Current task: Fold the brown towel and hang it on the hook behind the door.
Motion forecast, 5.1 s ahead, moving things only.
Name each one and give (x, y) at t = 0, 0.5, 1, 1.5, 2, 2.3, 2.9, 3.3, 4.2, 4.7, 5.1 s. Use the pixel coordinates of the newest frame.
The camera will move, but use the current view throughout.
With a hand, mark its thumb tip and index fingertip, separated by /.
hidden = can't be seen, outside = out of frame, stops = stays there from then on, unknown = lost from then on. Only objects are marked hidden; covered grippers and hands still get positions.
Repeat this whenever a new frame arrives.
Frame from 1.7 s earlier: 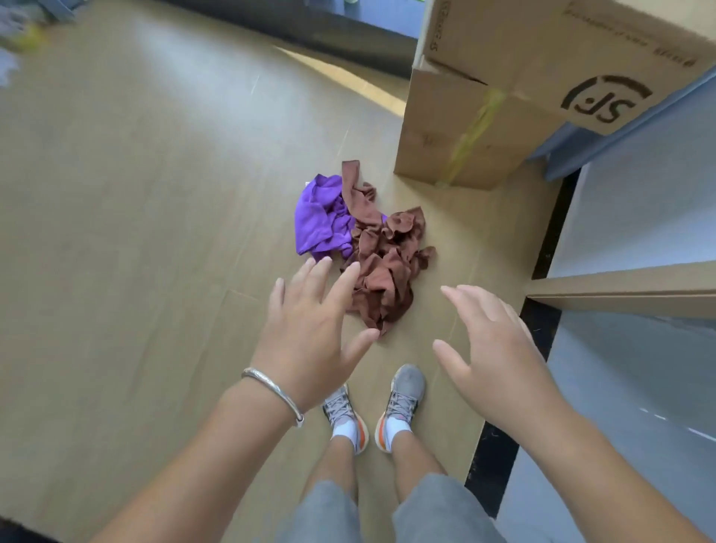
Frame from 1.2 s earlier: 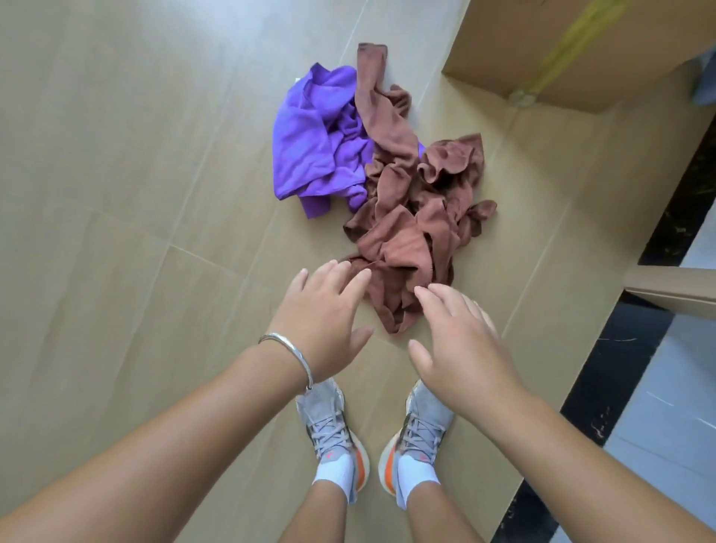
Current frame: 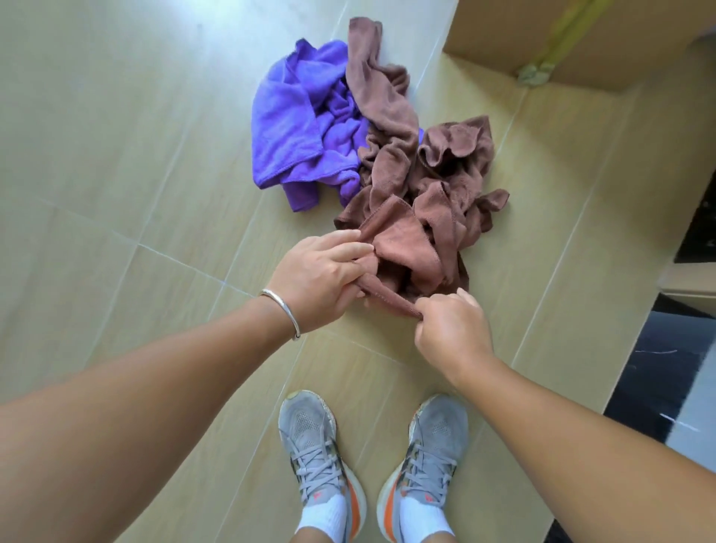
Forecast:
brown towel: (405, 255) (392, 205) (120, 114) outside (64, 343) (64, 343) (64, 343) (64, 343) (64, 343) (64, 343) (5, 391)
left hand: (356, 281)/(362, 273) outside/(139, 70) unknown
right hand: (432, 318)/(420, 318) (486, 122)/(461, 127) unknown

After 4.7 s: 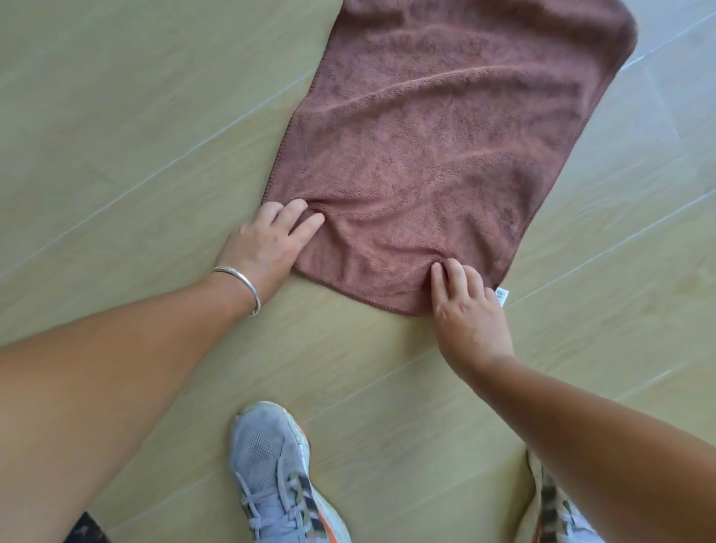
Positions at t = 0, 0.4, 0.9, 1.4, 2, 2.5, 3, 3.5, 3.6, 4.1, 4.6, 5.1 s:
brown towel: (442, 146) (427, 137) hidden hidden hidden (478, 403) (444, 341) (387, 249) (389, 257) (357, 218) (357, 218) (351, 200)
left hand: (280, 238)/(312, 213) (251, 318)/(269, 314) unknown
right hand: (452, 313)/(448, 272) (527, 349)/(505, 341) unknown

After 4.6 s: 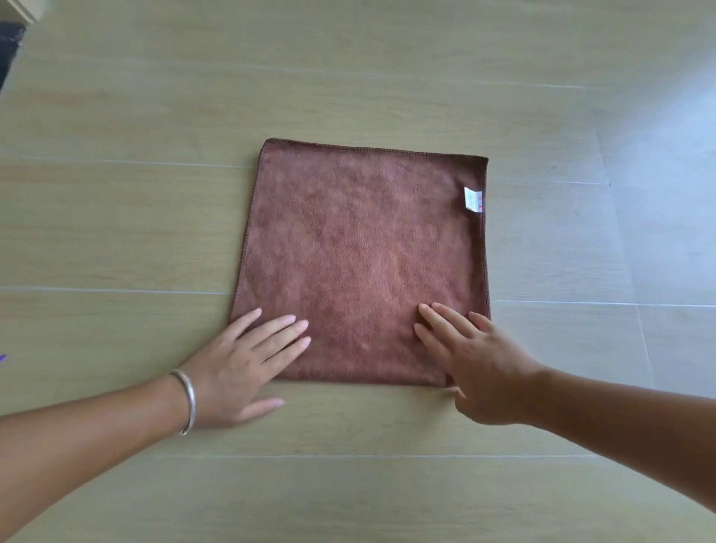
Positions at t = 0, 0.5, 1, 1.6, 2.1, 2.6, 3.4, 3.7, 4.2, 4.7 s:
brown towel: (365, 264) (366, 254) (363, 249) hidden hidden hidden hidden hidden hidden hidden
left hand: (281, 397)/(296, 338) (282, 331)/(307, 320) (274, 355)/(287, 335) unknown
right hand: (455, 386)/(422, 320) (441, 352)/(426, 321) (486, 340)/(459, 337) unknown

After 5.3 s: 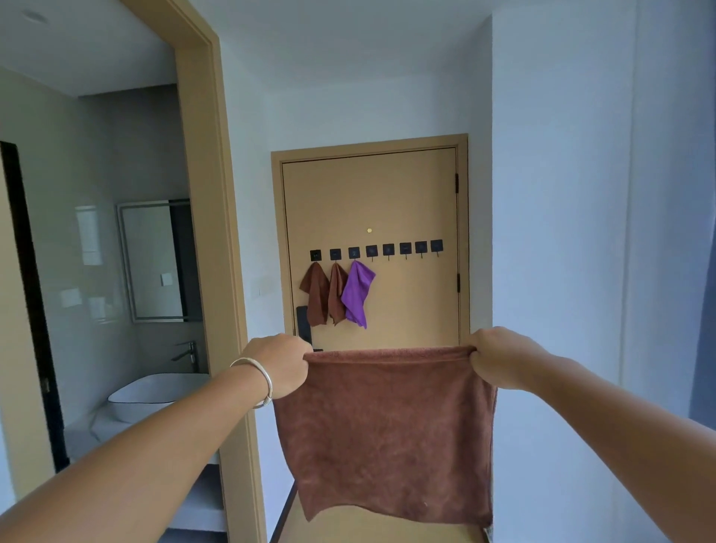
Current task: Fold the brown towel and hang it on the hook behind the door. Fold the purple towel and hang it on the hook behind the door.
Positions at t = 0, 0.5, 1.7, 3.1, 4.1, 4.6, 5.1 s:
brown towel: (387, 434) (377, 373) (375, 319) (363, 281) (372, 285) stops
left hand: (295, 356)/(295, 375) (319, 325)/(322, 333) (337, 290)/(339, 296) (343, 269)/(354, 267) (367, 278)/(370, 267) (370, 288)/(372, 287) (391, 262)/(392, 259)
right hand: (481, 347)/(472, 368) (449, 319)/(442, 331) (409, 285)/(401, 292) (381, 271)/(378, 273) (378, 278)/(376, 270) (382, 284)/(380, 283) (412, 265)/(413, 261)

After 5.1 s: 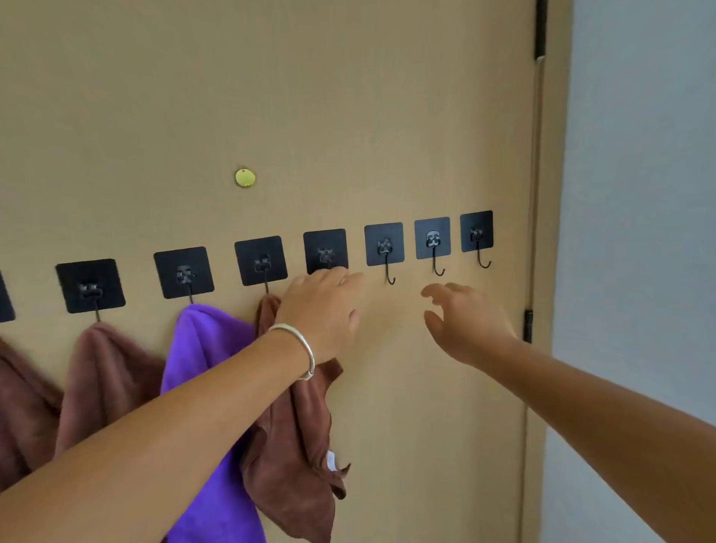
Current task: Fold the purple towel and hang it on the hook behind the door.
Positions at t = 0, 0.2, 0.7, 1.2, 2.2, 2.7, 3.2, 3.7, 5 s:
left hand: (352, 304)/(353, 291) (420, 301)/(417, 270) outside unknown
right hand: (427, 308)/(421, 289) (502, 305)/(505, 272) outside unknown

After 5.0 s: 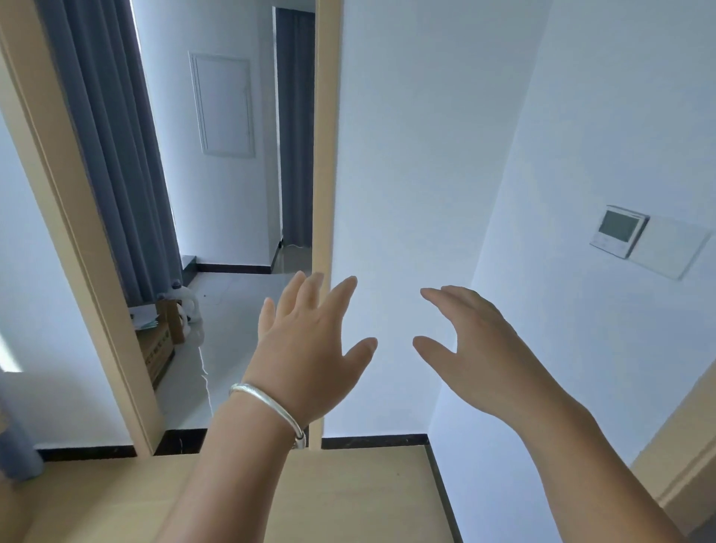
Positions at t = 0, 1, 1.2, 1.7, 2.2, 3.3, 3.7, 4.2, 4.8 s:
left hand: (376, 329)/(354, 265) (240, 265)/(216, 239) (176, 282)/(143, 258) outside outside outside outside outside outside
right hand: (418, 333)/(422, 282) (267, 263)/(258, 246) (208, 276)/(194, 259) (12, 342)/outside outside outside outside outside outside

